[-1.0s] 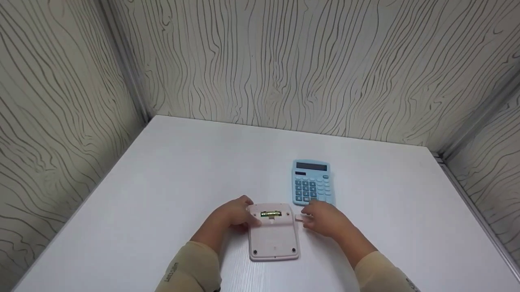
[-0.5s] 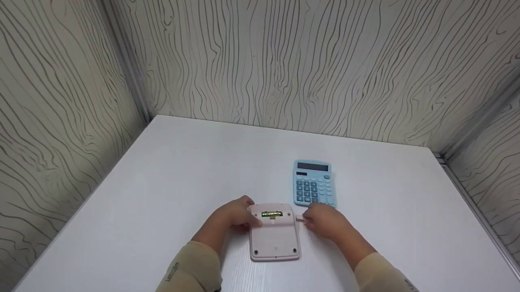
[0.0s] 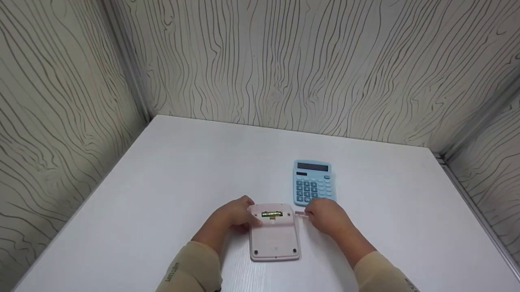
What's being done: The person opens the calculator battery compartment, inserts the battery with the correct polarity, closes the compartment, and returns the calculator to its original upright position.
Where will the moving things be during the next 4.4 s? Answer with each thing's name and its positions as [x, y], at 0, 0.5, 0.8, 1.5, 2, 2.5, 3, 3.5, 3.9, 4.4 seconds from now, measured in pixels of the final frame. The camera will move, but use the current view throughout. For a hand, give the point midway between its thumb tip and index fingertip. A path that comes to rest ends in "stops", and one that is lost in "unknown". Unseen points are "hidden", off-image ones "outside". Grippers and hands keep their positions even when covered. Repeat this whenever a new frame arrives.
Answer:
pink battery cover: [303, 214] [281, 206] [272, 210] [269, 211] [269, 214] [268, 215] [268, 215] [272, 216] stops
right hand: [312, 221] [291, 214] [283, 217] [278, 223] [276, 225] [276, 227] [280, 227] [293, 219] [296, 223] [293, 227]

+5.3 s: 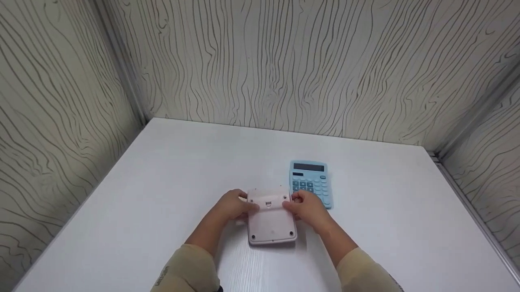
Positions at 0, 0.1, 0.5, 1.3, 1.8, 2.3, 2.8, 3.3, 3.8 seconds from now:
pink calculator: [271, 217] [271, 214] [273, 209] [271, 208] [274, 203] [274, 194] [271, 194] [269, 197] [267, 208]
left hand: [260, 210] [261, 207] [266, 197] [275, 194] [277, 191] [276, 183] [268, 180] [260, 182] [257, 199]
right hand: [292, 209] [291, 206] [287, 199] [274, 199] [282, 192] [283, 203] [282, 205] [284, 205] [288, 219]

